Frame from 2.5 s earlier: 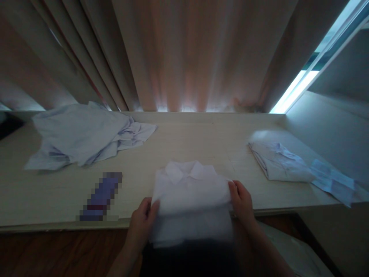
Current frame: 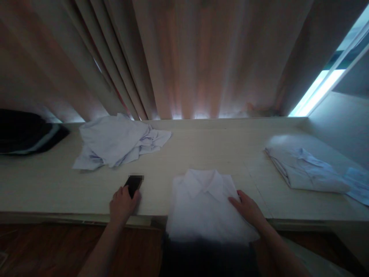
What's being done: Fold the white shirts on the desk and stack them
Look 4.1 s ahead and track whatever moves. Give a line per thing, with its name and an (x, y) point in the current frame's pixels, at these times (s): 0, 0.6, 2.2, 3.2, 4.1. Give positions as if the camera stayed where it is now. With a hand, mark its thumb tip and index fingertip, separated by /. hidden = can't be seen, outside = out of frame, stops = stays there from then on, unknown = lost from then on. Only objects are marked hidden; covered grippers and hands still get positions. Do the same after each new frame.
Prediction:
white collared shirt: (208, 208) (209, 209) (210, 209) (204, 209) (208, 217)
left hand: (137, 191)/(128, 188) (137, 199)/(134, 195) (123, 187)/(121, 187) (184, 195)/(185, 195) (184, 205)/(184, 200)
right hand: (231, 197)/(233, 197) (231, 196)/(233, 198) (231, 197)/(234, 199) (228, 193)/(227, 187) (232, 208)/(232, 199)

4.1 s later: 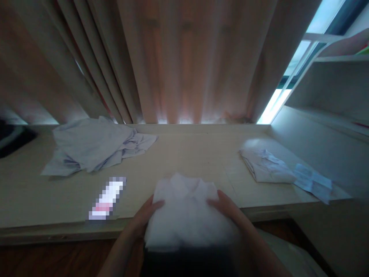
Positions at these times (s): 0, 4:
white collared shirt: (187, 212) (271, 166)
white long-sleeved shirt: (91, 142) (162, 164)
left hand: (165, 202)/(166, 198) (98, 60)/(108, 87)
right hand: (209, 202)/(209, 195) (190, 147)/(188, 141)

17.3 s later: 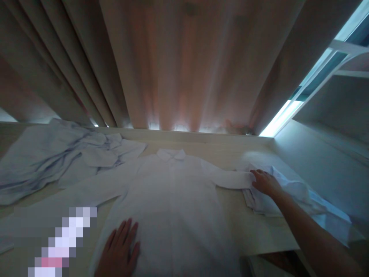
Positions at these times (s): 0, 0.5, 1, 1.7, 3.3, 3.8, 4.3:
left hand: (135, 245)/(137, 224) (135, 245)/(137, 225) (136, 244)/(137, 225) (135, 246)/(139, 225) (172, 241)/(174, 221) stops

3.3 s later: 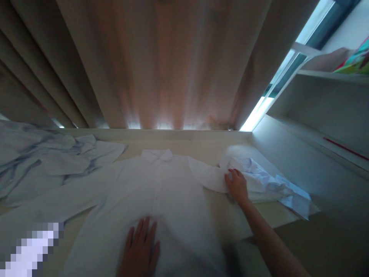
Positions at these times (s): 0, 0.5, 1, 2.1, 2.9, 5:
white long-sleeved shirt: (153, 212) (153, 212) (155, 214) (156, 220) (154, 226) (153, 229)
left hand: (155, 244)/(157, 223) (156, 243)/(157, 223) (155, 242)/(156, 223) (154, 245)/(156, 225) (155, 242)/(157, 222) (200, 231)/(198, 231)

